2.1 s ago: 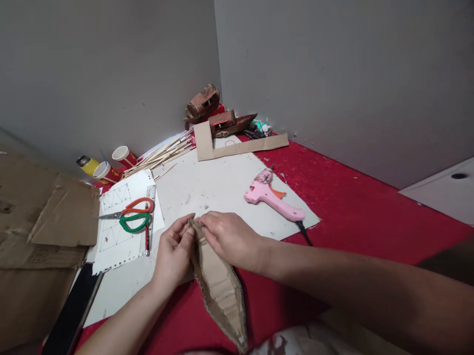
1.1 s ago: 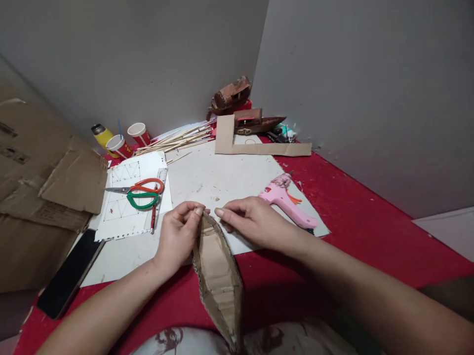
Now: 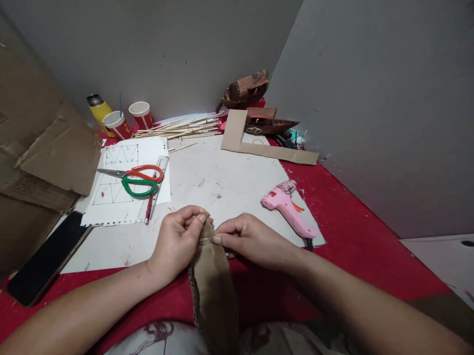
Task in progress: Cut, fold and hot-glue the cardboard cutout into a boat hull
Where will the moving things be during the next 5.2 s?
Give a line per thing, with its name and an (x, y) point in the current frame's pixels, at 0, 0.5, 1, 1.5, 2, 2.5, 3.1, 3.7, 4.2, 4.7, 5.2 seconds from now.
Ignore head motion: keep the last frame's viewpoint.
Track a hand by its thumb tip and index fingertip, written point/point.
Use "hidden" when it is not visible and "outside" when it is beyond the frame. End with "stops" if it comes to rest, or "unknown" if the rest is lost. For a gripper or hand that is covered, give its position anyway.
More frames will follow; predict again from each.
brown cardboard boat hull: (214, 286) (216, 288) (213, 284) (209, 271) (184, 244) (184, 259) (209, 283) (212, 295) (208, 283) (203, 272) (210, 273)
left hand: (208, 216)/(211, 221) (207, 214)/(211, 218) (208, 216)/(210, 220) (202, 198)/(200, 203) (155, 169)/(161, 172) (164, 174)/(167, 180) (199, 199)/(203, 204) (207, 213)/(212, 217) (200, 197)/(200, 200) (191, 187)/(188, 190) (203, 199)/(206, 202)
right hand: (214, 240)/(232, 253) (215, 241)/(220, 247) (213, 241)/(218, 248) (216, 215)/(211, 227) (219, 203)/(215, 214) (232, 187)/(237, 208) (218, 226)/(212, 243) (217, 244)/(220, 259) (227, 216)/(212, 237) (222, 211)/(206, 224) (204, 236)/(201, 230)

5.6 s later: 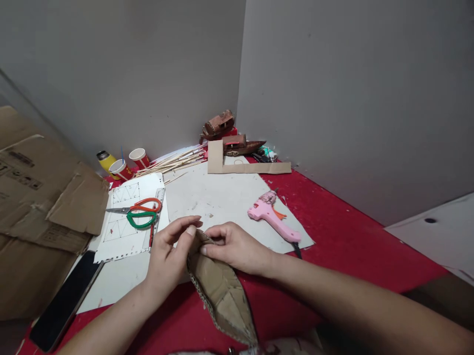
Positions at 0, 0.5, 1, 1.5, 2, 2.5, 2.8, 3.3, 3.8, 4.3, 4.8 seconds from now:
brown cardboard boat hull: (220, 287) (219, 287) (218, 265) (219, 268) (226, 271) (223, 253) (221, 255) (221, 265) (218, 273) (208, 269) (210, 277)
left hand: (194, 227)/(201, 221) (161, 209)/(152, 184) (201, 233)/(202, 230) (200, 235)/(199, 224) (203, 232)/(200, 227) unknown
right hand: (202, 252)/(204, 255) (204, 254)/(202, 258) (205, 232)/(205, 233) (207, 232)/(205, 233) (209, 234)/(211, 237) (210, 224)/(209, 222) (210, 223)/(205, 216) (207, 231)/(204, 226) (210, 245)/(210, 236) (212, 234)/(208, 233) (210, 236)/(209, 239)

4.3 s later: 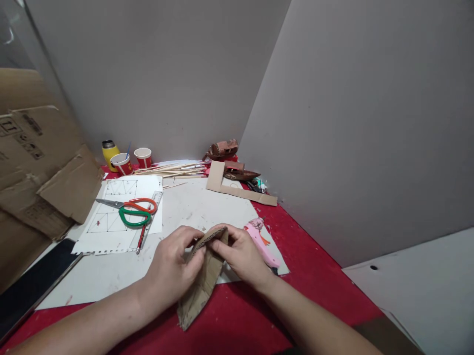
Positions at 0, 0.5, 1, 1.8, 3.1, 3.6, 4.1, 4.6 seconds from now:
brown cardboard boat hull: (201, 276) (202, 284) (202, 275) (208, 281) (212, 294) (206, 294) (203, 293) (206, 289)
left hand: (201, 247)/(207, 243) (195, 247)/(203, 243) (193, 238)/(198, 235) (200, 242)/(200, 246) (201, 244)/(204, 244) (201, 248)/(206, 247) (198, 244)/(201, 245) (200, 243)/(203, 238)
right hand: (210, 244)/(206, 242) (208, 245)/(206, 248) (206, 244)/(200, 239) (207, 243)/(207, 250) (209, 246)/(205, 250) (212, 248)/(209, 257) (206, 249)/(201, 238) (207, 250)/(212, 263)

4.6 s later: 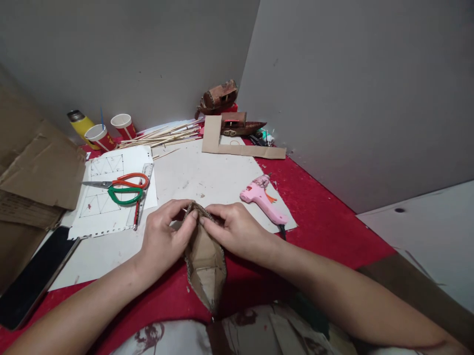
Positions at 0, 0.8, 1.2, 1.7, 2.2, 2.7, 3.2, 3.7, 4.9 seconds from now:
brown cardboard boat hull: (204, 258) (202, 255) (202, 251) (203, 256) (202, 257) (192, 245) (198, 258) (199, 245) (201, 250)
left hand: (193, 214)/(196, 208) (190, 210)/(194, 204) (193, 212)/(195, 213) (194, 213)/(197, 219) (194, 212)/(197, 212) (188, 203)/(188, 203) (201, 218)/(205, 214) (198, 218)/(196, 210) (193, 216)/(193, 214)
right hand: (203, 220)/(209, 232) (199, 225)/(203, 233) (199, 223)/(198, 215) (204, 220)/(197, 226) (200, 222)/(194, 211) (224, 194)/(227, 214) (199, 216)/(193, 206) (206, 210)/(202, 205) (203, 212)/(204, 219)

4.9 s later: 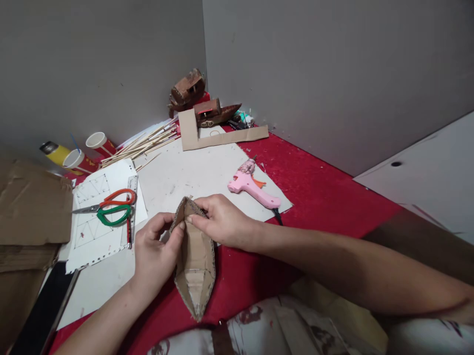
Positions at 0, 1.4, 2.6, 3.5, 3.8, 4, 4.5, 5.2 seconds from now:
brown cardboard boat hull: (195, 258) (196, 267) (195, 268) (173, 237) (177, 233) (181, 232) (158, 208) (174, 210)
left hand: (180, 225)/(180, 223) (181, 227)/(183, 223) (179, 226)/(180, 221) (140, 201)/(141, 202) (140, 199)/(144, 196) (130, 197)/(149, 186) (118, 193)/(130, 195) (113, 198)/(103, 195)
right hand: (191, 217)/(194, 225) (191, 223)/(204, 230) (190, 227)/(195, 230) (183, 244)/(177, 227) (187, 235)/(172, 230) (184, 233)/(175, 233) (192, 178)/(175, 192) (205, 220)/(199, 222)

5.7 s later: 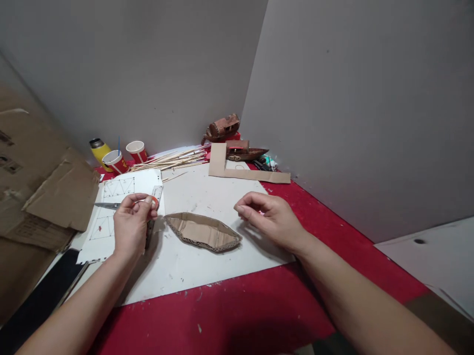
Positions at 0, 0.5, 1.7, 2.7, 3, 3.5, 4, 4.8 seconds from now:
brown cardboard boat hull: (203, 232) (205, 232) (212, 244) (213, 246) (209, 246) (203, 240) (204, 251) (206, 256)
left hand: (153, 197)/(148, 197) (183, 222)/(185, 216) (194, 228)/(195, 232) (191, 231)/(197, 234) (193, 227)/(197, 230) (194, 211)/(189, 198) (195, 219)/(200, 218) (199, 223)/(204, 230)
right hand: (237, 207)/(240, 215) (218, 215)/(212, 208) (215, 241)/(208, 245) (224, 245)/(212, 246) (213, 237)/(211, 238) (212, 219)/(214, 231) (209, 221)/(203, 227) (208, 224)/(204, 232)

